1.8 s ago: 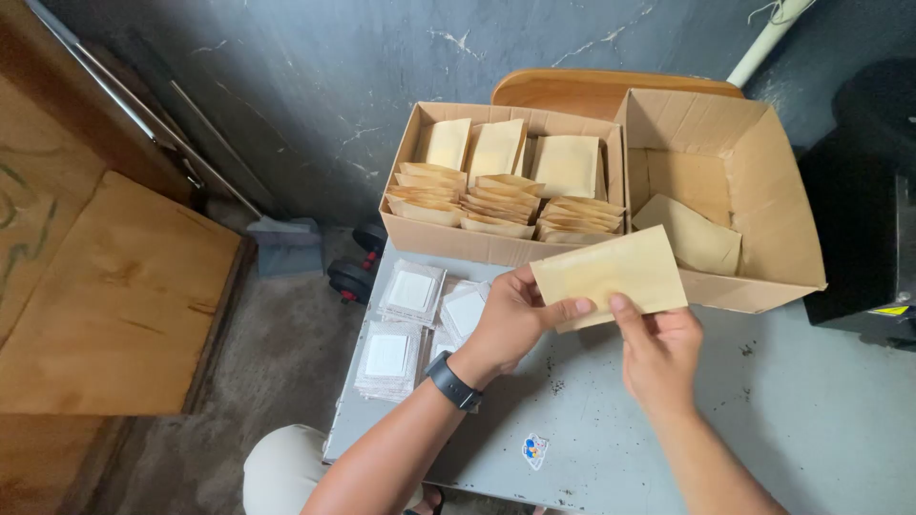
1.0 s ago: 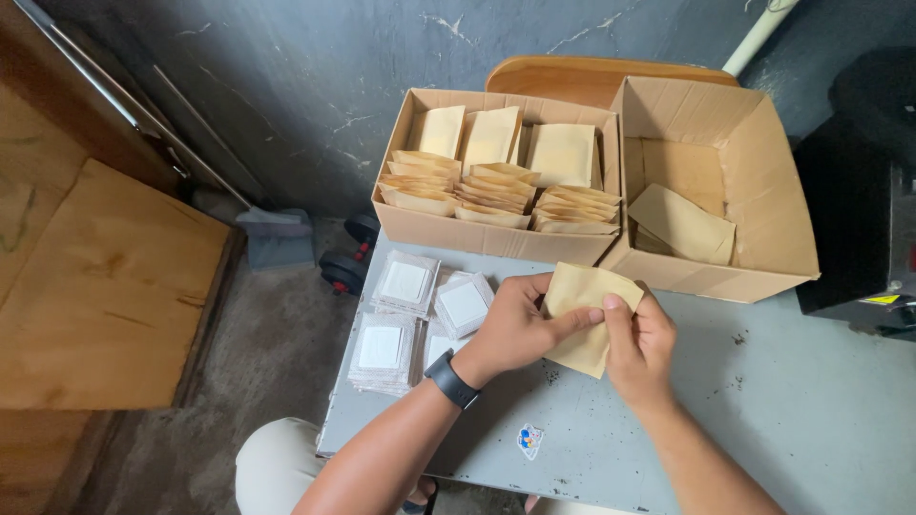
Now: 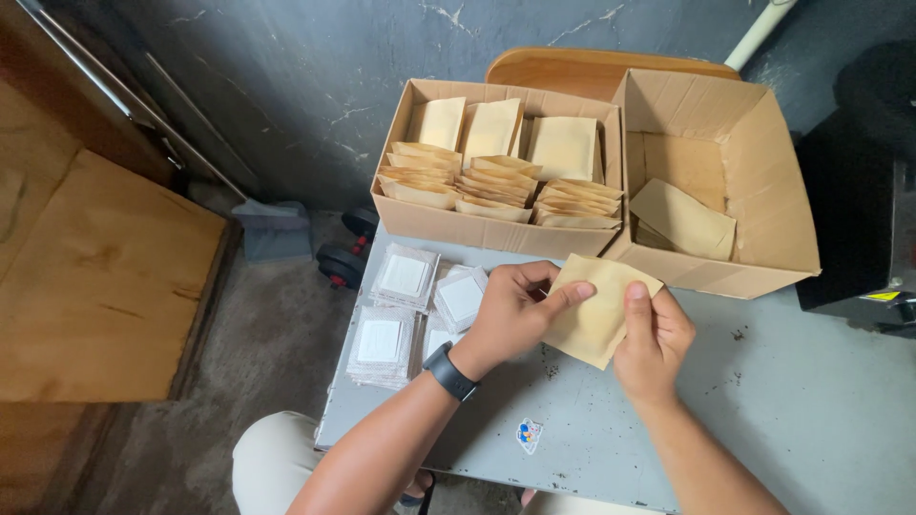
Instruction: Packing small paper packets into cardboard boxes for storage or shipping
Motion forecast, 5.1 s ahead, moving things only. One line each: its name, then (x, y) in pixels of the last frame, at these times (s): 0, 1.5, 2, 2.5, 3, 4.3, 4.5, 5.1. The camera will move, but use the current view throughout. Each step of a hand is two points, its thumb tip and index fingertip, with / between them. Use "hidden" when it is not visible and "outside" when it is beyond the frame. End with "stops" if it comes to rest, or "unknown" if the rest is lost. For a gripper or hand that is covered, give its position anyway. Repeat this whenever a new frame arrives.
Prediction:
brown paper packet: (598, 309) (629, 250) (601, 265) (588, 300) (576, 284) (564, 140) (562, 119) (552, 148)
left hand: (584, 287)/(570, 299) (589, 291)/(576, 301) (593, 295)/(579, 300) (587, 284)/(576, 296) (559, 260)/(557, 271) (570, 274)/(565, 297) (573, 278)/(569, 299) (580, 291)/(575, 311)
right hand: (643, 283)/(619, 305) (607, 285)/(584, 321) (604, 291)/(585, 310) (618, 293)/(599, 320) (596, 298)/(586, 323) (604, 130)/(615, 116) (603, 114)/(604, 99) (582, 160)/(579, 155)

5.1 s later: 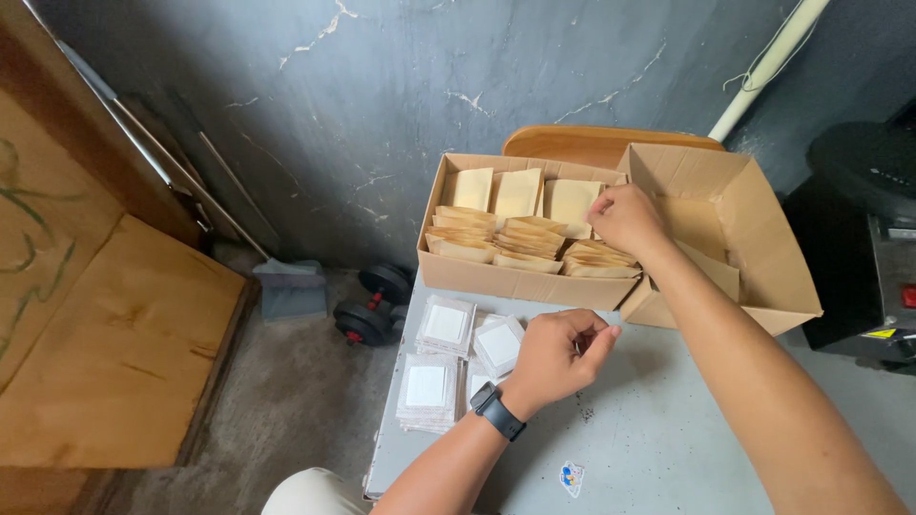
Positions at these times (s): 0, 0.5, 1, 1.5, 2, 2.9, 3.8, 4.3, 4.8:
brown paper packet: (707, 272) (698, 270) (713, 271) (717, 240) (659, 321) (651, 314) (620, 311) (568, 305) (557, 328)
left hand: (610, 327)/(606, 346) (617, 335)/(611, 352) (620, 338)/(611, 353) (606, 318)/(599, 303) (589, 320)/(584, 330) (604, 315)/(597, 323) (608, 336)/(602, 340) (610, 338)/(604, 341) (541, 279)/(560, 277)
right hand: (594, 217)/(591, 213) (677, 271)/(686, 258) (710, 278)/(705, 279) (718, 270)/(710, 254) (618, 334)/(611, 324) (627, 334)/(614, 314) (626, 332)/(630, 327) (607, 346)/(613, 331) (609, 356)/(594, 373)

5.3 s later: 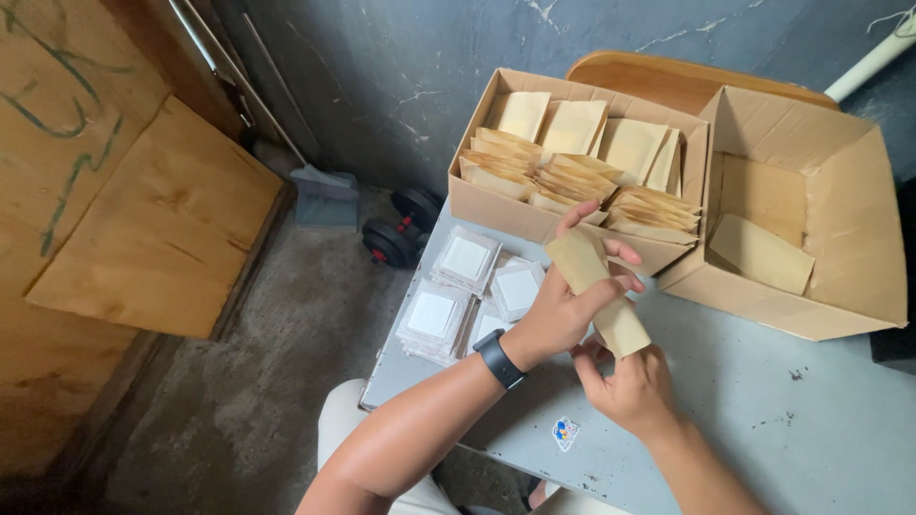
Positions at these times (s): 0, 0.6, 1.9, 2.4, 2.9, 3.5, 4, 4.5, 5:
brown paper packet: (598, 293) (543, 249) (505, 227) (503, 228) (499, 227) (497, 225) (507, 230) (537, 249) (544, 251)
white filter sachet: (518, 289) (518, 289) (518, 289) (518, 289) (518, 289) (519, 302) (593, 306) (587, 338) (594, 329)
left hand: (628, 280)/(599, 208) (561, 222)/(533, 171) (514, 197)/(491, 147) (514, 198)/(493, 149) (506, 194)/(494, 151) (504, 192)/(494, 149) (517, 202)/(485, 144) (549, 226)/(537, 151) (560, 230)/(551, 156)
right hand: (581, 347)/(596, 334) (593, 339)/(609, 311) (568, 310)/(568, 286) (570, 310)/(568, 293) (547, 329)/(531, 301) (550, 307)/(517, 288) (613, 312)/(597, 292) (604, 317)/(582, 308) (608, 304)/(590, 300)

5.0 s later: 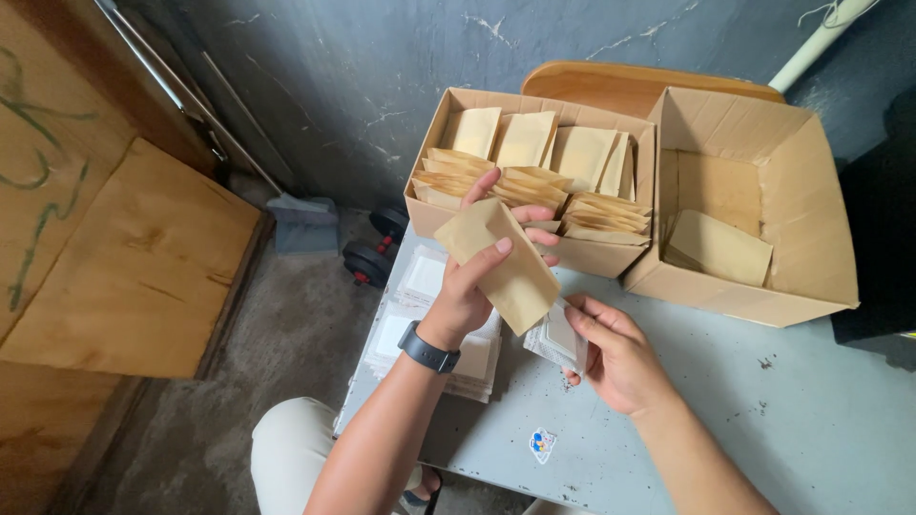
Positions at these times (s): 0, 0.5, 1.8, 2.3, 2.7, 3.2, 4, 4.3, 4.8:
brown paper packet: (498, 265) (504, 268) (507, 267) (509, 267) (510, 266) stops
white filter sachet: (560, 336) (560, 334) (574, 333) (580, 325) (581, 321) (588, 319) stops
left hand: (508, 243)/(497, 170) (517, 247)/(504, 175) (526, 249)/(500, 176) (526, 251)/(501, 177) (525, 249)/(501, 176) (529, 250)/(499, 174) (532, 256)/(506, 177) stops
right hand: (572, 310)/(555, 306) (575, 307)/(560, 302) (579, 308)/(570, 291) (577, 314)/(579, 288) (575, 312)/(585, 288) (586, 307)/(594, 285) stops

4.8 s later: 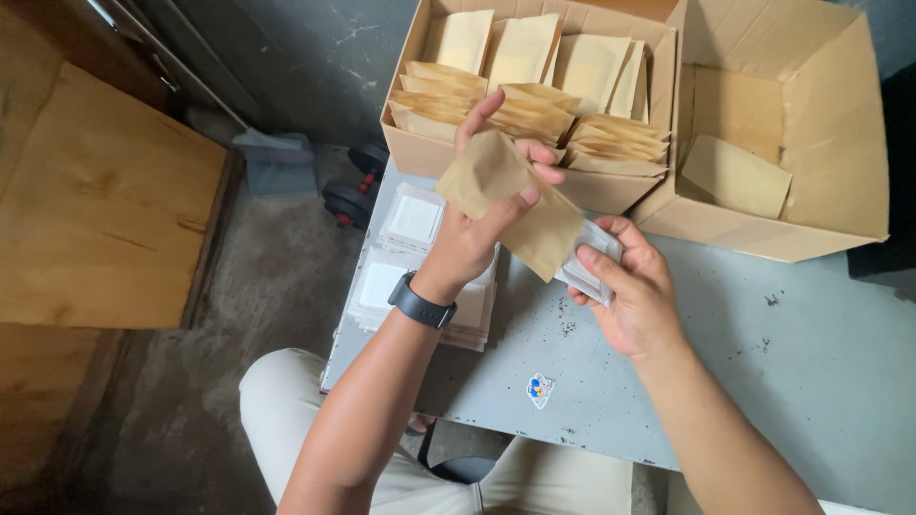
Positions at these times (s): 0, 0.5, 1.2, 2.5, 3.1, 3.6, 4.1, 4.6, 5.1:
brown paper packet: (511, 205) (518, 206) (544, 197) (515, 215) (498, 206) (502, 209) (509, 211) (499, 210) (507, 218)
white filter sachet: (588, 260) (592, 258) (608, 257) (576, 279) (562, 270) (555, 267) hidden hidden hidden
left hand: (535, 190)/(502, 100) (543, 198)/(497, 98) (558, 212)/(526, 113) (514, 207)/(485, 121) (519, 204)/(471, 114) (516, 199)/(478, 125) (535, 211)/(489, 129) (517, 200)/(479, 111) (525, 217)/(499, 134)
right hand: (584, 250)/(596, 229) (587, 249)/(596, 223) (587, 251)/(605, 218) (620, 276)/(583, 275) (591, 276)/(576, 270) (574, 272)/(564, 255) (557, 272)/(561, 255) (537, 284)/(549, 269) (541, 278)/(544, 264)

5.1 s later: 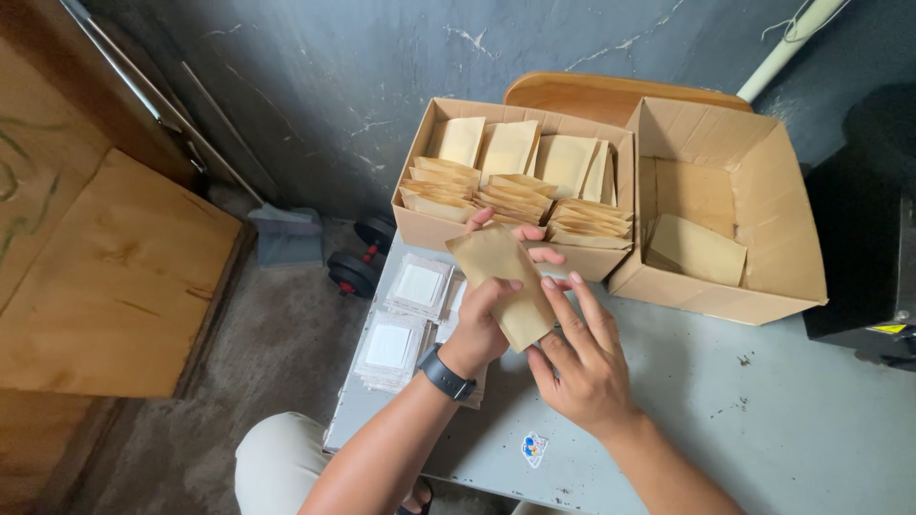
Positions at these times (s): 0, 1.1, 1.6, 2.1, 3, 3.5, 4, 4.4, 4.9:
brown paper packet: (502, 285) (516, 295) (537, 302) (607, 275) (592, 319) (574, 295) (573, 272) (612, 281) (698, 233)
left hand: (518, 283)/(495, 216) (523, 301)/(510, 226) (526, 282)/(521, 234) (589, 293)/(578, 268) (610, 325)/(590, 316) (594, 292)/(575, 292) (580, 275)/(566, 286) (589, 301)/(582, 319) (586, 301)/(577, 323)
right hand: (534, 337)/(536, 325) (534, 334)/(543, 307) (549, 331)/(557, 305) (635, 297)/(687, 269) (636, 301)/(616, 325) (610, 305)/(590, 324) (583, 306)/(569, 330) (623, 286)/(611, 296) (692, 259)/(696, 256)

